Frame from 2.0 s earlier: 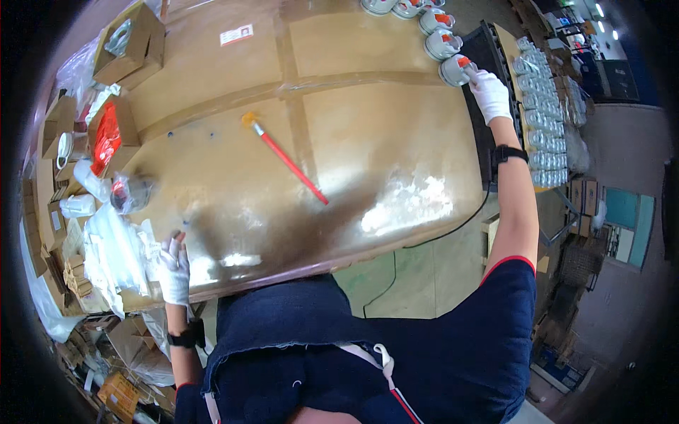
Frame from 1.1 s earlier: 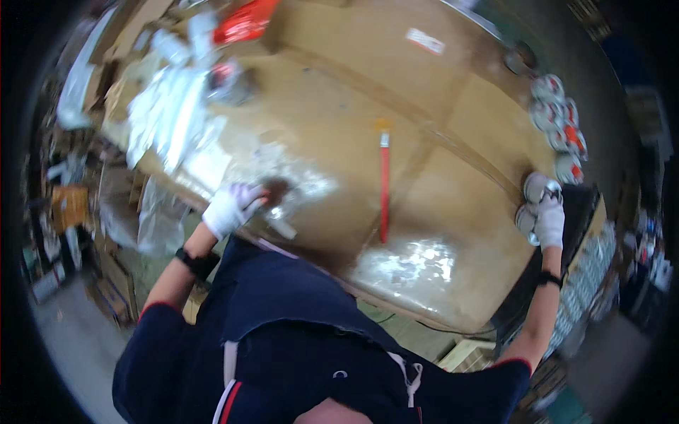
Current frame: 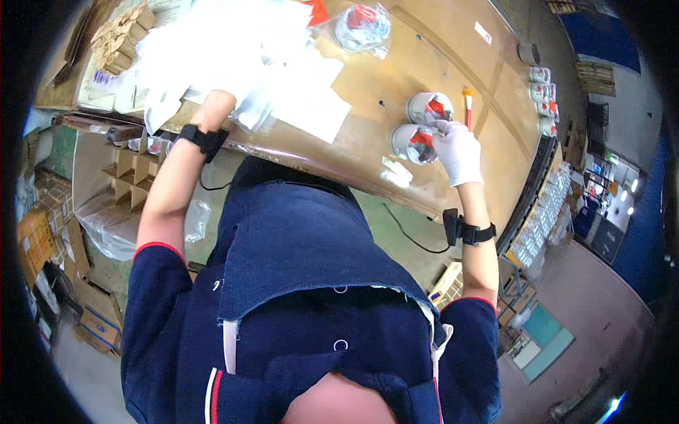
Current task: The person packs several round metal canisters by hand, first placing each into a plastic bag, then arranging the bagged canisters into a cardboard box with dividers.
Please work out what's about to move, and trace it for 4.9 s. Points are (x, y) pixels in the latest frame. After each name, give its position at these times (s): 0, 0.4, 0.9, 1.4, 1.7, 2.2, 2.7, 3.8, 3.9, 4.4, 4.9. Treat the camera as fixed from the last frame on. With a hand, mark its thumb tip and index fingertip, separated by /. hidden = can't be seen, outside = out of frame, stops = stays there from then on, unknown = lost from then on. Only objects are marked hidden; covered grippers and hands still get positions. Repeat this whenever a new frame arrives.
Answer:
metal canister in clear bag: (361, 28) (361, 28) (361, 28) (361, 28) (361, 28) (361, 28) (361, 28) (361, 28) (361, 28) (367, 24) (301, 90)
round metal canister: (413, 144) (411, 140) (401, 160) (402, 159) (404, 160) (397, 161) (365, 101) (347, 104) (339, 100) (358, 72) (339, 138)
clear plastic bag: hidden hidden hidden (295, 86) (314, 93) (340, 114) (365, 92) (348, 106) (342, 103) (363, 75) (349, 135)
left hand: (271, 63)/(260, 63) (257, 103)/(258, 94) (265, 105)/(257, 95) (294, 93)/(290, 79) (310, 127)/(312, 112) (341, 105)/(330, 100) (361, 109)/(361, 95) (341, 130)/(337, 107) (334, 125)/(330, 107) (355, 48)/(365, 38) (329, 122)/(323, 94)
right hand: (432, 133)/(433, 127) (404, 153)/(410, 150) (393, 164)/(396, 164) (393, 163)/(396, 162) (393, 163)/(396, 163) (392, 159)/(391, 157) (347, 103)/(345, 100) (353, 113)/(350, 108) (378, 109)/(373, 103) (395, 146)/(392, 135) (379, 145)/(373, 140)

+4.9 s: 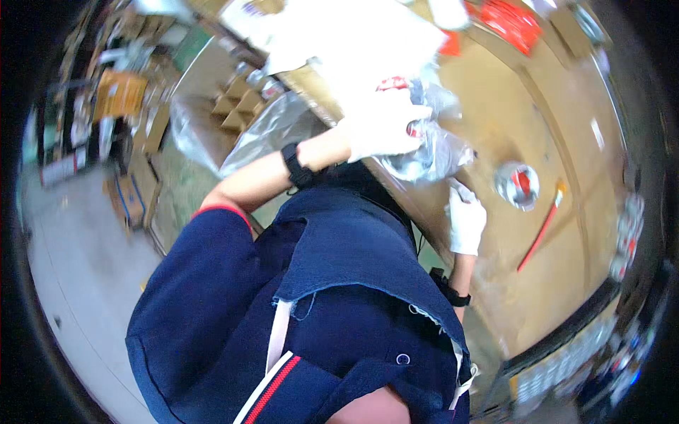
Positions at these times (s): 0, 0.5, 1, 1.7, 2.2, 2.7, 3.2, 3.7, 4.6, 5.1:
metal canister in clear bag: (401, 98) (203, 107) (252, 115) stops
round metal canister: (414, 154) (218, 125) (261, 127) (261, 127) hidden hidden hidden hidden hidden hidden
round metal canister: (517, 184) (517, 184) (517, 184) (517, 184) (517, 184) (515, 180) (517, 180) (476, 203) (448, 119) (456, 125)
clear plastic bag: (424, 156) (219, 127) (261, 127) (261, 127) hidden hidden hidden hidden hidden hidden
clear plastic bag: hidden hidden hidden hidden hidden (368, 91) (382, 80) (367, 95) (452, 106) (446, 144)
left hand: (414, 139)/(421, 112) (222, 120)/(221, 116) (262, 131)/(261, 122) (379, 108)/(381, 76) (375, 98)/(371, 92) (376, 80)/(378, 73) (371, 80)/(372, 78) (368, 102)/(373, 92) (444, 125)/(445, 120) (449, 124)/(471, 100)
right hand: (453, 191)/(452, 184) (451, 176)/(448, 178) (464, 179)/(460, 180) (441, 175)/(435, 173) (520, 188)/(522, 187) (503, 181)/(517, 188) (504, 179)/(519, 186) (466, 202)/(477, 208) (430, 126)/(438, 123) (445, 120)/(453, 119)

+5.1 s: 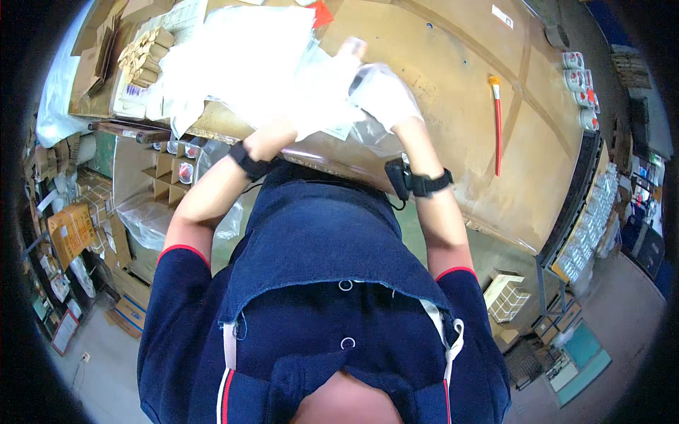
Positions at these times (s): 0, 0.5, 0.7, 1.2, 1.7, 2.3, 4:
round metal canister: (366, 83) (359, 83) (377, 83) (375, 21) stops
round metal canister: (584, 99) (584, 99) (584, 99) (584, 99) (584, 99) (580, 98) (429, 152)
round metal canister: (574, 79) (574, 79) (574, 79) (574, 79) (574, 79) (565, 82) (466, 130)
clear plastic bag: (366, 104) (359, 86) (380, 85) (376, 22) stops
left hand: (359, 85)/(368, 53) (360, 108)/(362, 97) (375, 103)/(370, 106) (371, 93)/(380, 82) (370, 149)/(377, 147) (382, 149)/(389, 142) (291, 95)/(296, 86)
right hand: (355, 83)/(363, 77) (372, 96)/(380, 96) (441, 136)/(442, 127) (590, 186)/(584, 187) (587, 99)/(587, 107) (570, 99)/(571, 94) (425, 156)/(433, 151)

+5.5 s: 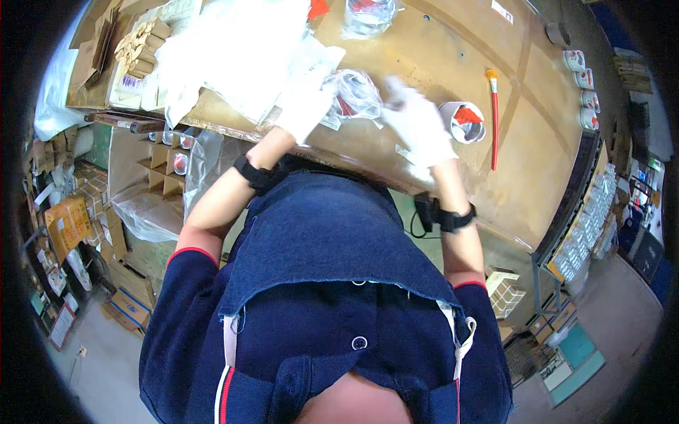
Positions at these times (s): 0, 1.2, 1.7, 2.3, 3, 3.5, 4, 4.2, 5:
round metal canister: (369, 14) (340, 25) (146, 183) (181, 186) stops
round metal canister: (353, 94) (369, 66) (177, 187) (203, 193) hidden hidden hidden hidden hidden
round metal canister: (463, 122) (463, 122) (463, 122) (463, 122) (463, 122) (461, 122) (428, 139) (391, 124) (354, 59)
clear plastic bag: (369, 16) (346, 21) (146, 183) (181, 186) stops
clear plastic bag: (352, 96) (373, 64) (176, 188) (200, 193) hidden hidden hidden hidden hidden
clear plastic bag: hidden hidden hidden hidden hidden hidden (270, 88) (284, 77) (358, 71)
left hand: (335, 87)/(344, 59) (351, 58)/(348, 45) (164, 184)/(162, 181) (199, 187)/(194, 187) (282, 72)/(283, 61) (257, 84)/(256, 76) (277, 97)/(276, 88) (299, 77)/(300, 71) (340, 124)/(344, 114)
right hand: (387, 106)/(384, 95) (399, 133)/(392, 125) (359, 111)/(358, 115) (375, 99)/(371, 112) (420, 109)/(442, 96) (456, 137)/(467, 133) (416, 136)/(430, 140) (391, 115)/(389, 119) (347, 53)/(345, 50)

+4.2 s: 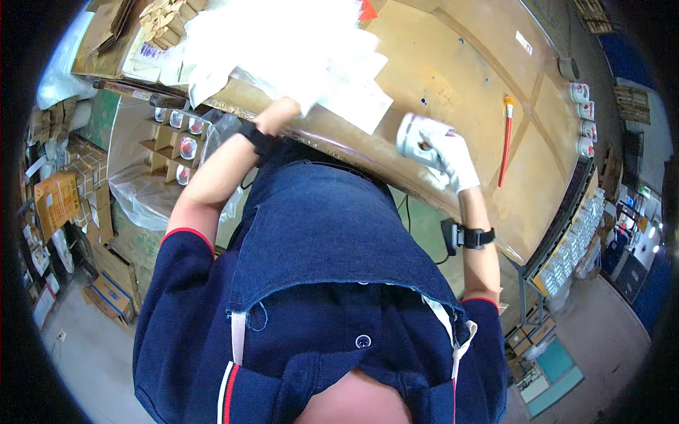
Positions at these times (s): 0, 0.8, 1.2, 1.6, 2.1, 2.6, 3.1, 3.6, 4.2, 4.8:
round metal canister: (422, 138) (399, 71) (380, 81) (389, 83) (397, 32) stops
round metal canister: (586, 147) (586, 147) (586, 147) (586, 147) (586, 147) (586, 147) (583, 152) (578, 151) (528, 108) (493, 81)
round metal canister: (588, 129) (588, 129) (588, 129) (588, 129) (588, 129) (588, 129) (590, 135) (585, 136) (542, 87) (508, 64)
clear plastic bag: (324, 74) (406, 84) (395, 83) (391, 86) (401, 36) (396, 29) stops
left hand: (341, 77)/(340, 71) (388, 132)/(390, 123) (376, 86)/(383, 64) (389, 100)/(389, 91) (396, 41)/(406, 35) (407, 171)/(413, 170) (423, 184)/(430, 181) (421, 176)/(426, 172) (426, 165)/(432, 162) (416, 170)/(423, 166)
right hand: (425, 129)/(420, 133) (395, 64)/(390, 60) (451, 98)/(451, 91) (400, 93)/(402, 92) (536, 237)/(529, 236) (592, 192)/(592, 188) (587, 137)/(589, 137) (582, 147)/(582, 140) (536, 103)/(530, 92) (580, 91)/(578, 91)

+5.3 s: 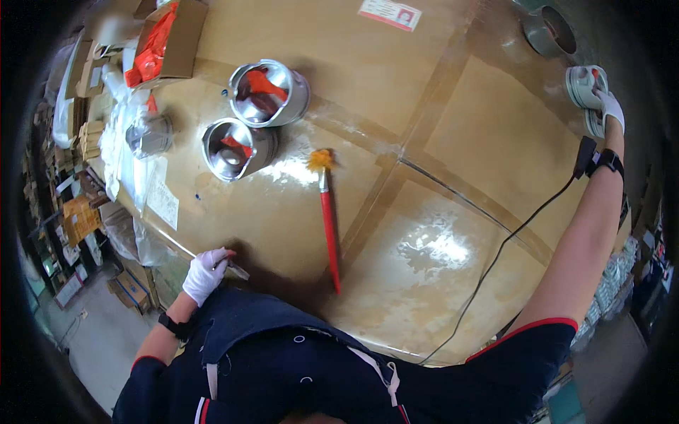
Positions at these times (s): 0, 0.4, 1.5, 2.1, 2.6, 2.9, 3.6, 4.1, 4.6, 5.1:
round metal canister: (150, 135) (150, 135) (150, 135) (150, 135) (150, 135) (150, 135) (150, 135) (150, 135) (148, 130) (115, 231)
round metal canister: (586, 86) (532, 137) (227, 249) (251, 237) (186, 226) (177, 181) (158, 210) (173, 196) (180, 159) (145, 245)
round metal canister: (597, 120) (562, 154) (253, 249) (259, 254) stops
clear plastic bag: (151, 135) (151, 135) (151, 135) (151, 135) (151, 135) (151, 135) (151, 135) (151, 135) (152, 131) (115, 230)
clear plastic bag: hidden hidden hidden (155, 173) (166, 208) (152, 187) (156, 216) (170, 204) (180, 164) (142, 249)
left hand: (224, 260)/(231, 254) (215, 261)/(221, 254) (141, 157)/(143, 152) (153, 174)/(155, 167) (159, 208)/(169, 197) (148, 218)/(149, 203) (146, 209)/(146, 189) (175, 225)/(173, 209) (170, 146)/(172, 130) (130, 238)/(127, 218)
right hand: (590, 81)/(592, 87) (558, 155)/(565, 150) (220, 258)/(237, 247) (238, 237)/(246, 236) (177, 219)/(181, 215) (167, 198)/(171, 184) (156, 224)/(166, 214) (167, 222)/(177, 213) (206, 250)/(212, 238) (191, 230)/(192, 223)

